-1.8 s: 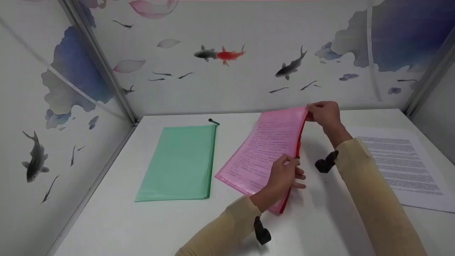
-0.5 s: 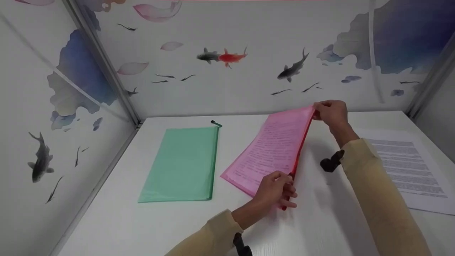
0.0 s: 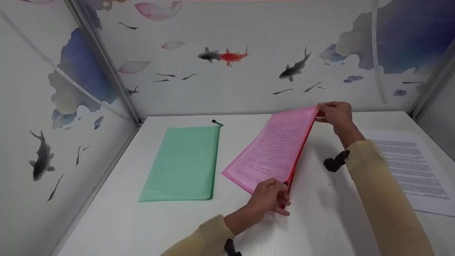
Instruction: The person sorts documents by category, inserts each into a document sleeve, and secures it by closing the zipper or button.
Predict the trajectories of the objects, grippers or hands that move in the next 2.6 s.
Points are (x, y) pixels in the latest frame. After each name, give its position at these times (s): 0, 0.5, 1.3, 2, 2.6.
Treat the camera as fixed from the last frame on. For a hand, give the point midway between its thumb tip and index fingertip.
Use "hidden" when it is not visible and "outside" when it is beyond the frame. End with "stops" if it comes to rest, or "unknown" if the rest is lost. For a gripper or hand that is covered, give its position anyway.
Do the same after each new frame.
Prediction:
pink zipper document sleeve: (274, 150) (275, 149) (283, 147) (289, 145) (287, 148)
left hand: (289, 187) (283, 198) (277, 207) (270, 213) (270, 206)
right hand: (321, 105) (322, 104) (336, 101) (344, 103) (340, 105)

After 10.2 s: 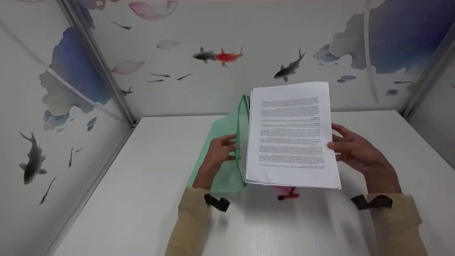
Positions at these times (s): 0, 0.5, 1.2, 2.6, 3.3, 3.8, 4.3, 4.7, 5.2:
green zipper document sleeve: (224, 164) (225, 164) (224, 166) (218, 146) (217, 155) (216, 152) stops
stack of white printed papers: (291, 134) (284, 141) (284, 143) (282, 147) (278, 146) (274, 146) (271, 147) (268, 147) (265, 146)
left hand: (241, 141) (242, 141) (243, 144) (252, 156) (254, 155) (252, 151) (251, 149) stops
right hand: (328, 135) (320, 139) (318, 139) (314, 137) (309, 138) (306, 139) (302, 141) (299, 141) (293, 142)

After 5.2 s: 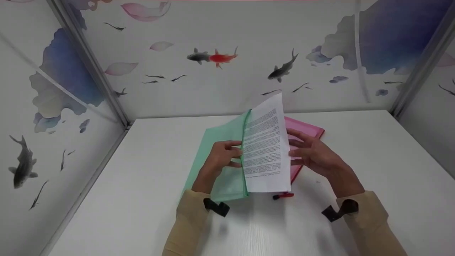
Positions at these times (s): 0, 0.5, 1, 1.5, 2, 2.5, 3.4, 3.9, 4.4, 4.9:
green zipper document sleeve: (211, 149) (211, 148) (212, 146) (225, 170) (226, 170) (228, 170) stops
stack of white printed papers: (259, 146) (257, 147) (256, 148) (255, 149) (254, 150) (254, 151) (251, 150) stops
right hand: (287, 141) (283, 141) (279, 141) (276, 143) (272, 145) (271, 147) (263, 147) (260, 149) stops

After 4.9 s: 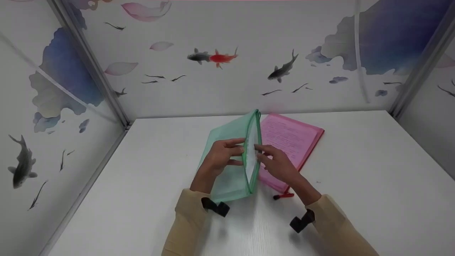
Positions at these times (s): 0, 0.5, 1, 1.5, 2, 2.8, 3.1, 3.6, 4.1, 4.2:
green zipper document sleeve: (230, 169) (230, 168) (230, 168) (229, 168) (230, 168) (230, 169) (232, 170) (226, 147) (226, 152) (226, 153)
stack of white printed papers: (250, 151) (250, 151) (251, 151) (251, 151) (252, 152) (253, 153) (254, 154) (246, 175) (222, 152) (223, 153)
left hand: (249, 144) (248, 143) (247, 143) (247, 143) (247, 144) (249, 146) (251, 149) (254, 161) (254, 171) (254, 173)
right hand: (258, 151) (260, 151) (265, 142) (269, 124) (272, 110) (267, 114) (267, 114) (267, 115) (264, 118) (264, 120)

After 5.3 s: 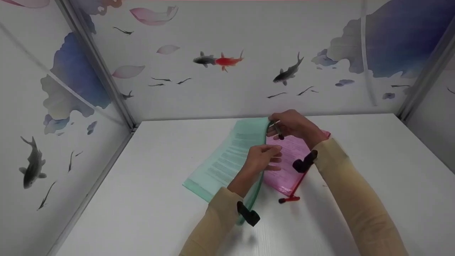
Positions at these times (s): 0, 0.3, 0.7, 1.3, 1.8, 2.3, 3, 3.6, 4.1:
green zipper document sleeve: (231, 165) (229, 165) (228, 165) (228, 165) (230, 163) (231, 161) (234, 158) (235, 156) (237, 153)
stack of white printed papers: (229, 165) (226, 165) (226, 165) (226, 165) (228, 163) (230, 161) (232, 158) (234, 156) (236, 153)
left hand: (283, 148) (287, 143) (283, 138) (279, 141) (274, 145) (269, 152) (260, 166) (251, 177) (243, 188)
right hand: (271, 122) (269, 123) (269, 124) (270, 124) (272, 122) (274, 119) (276, 117) (279, 114) (283, 112)

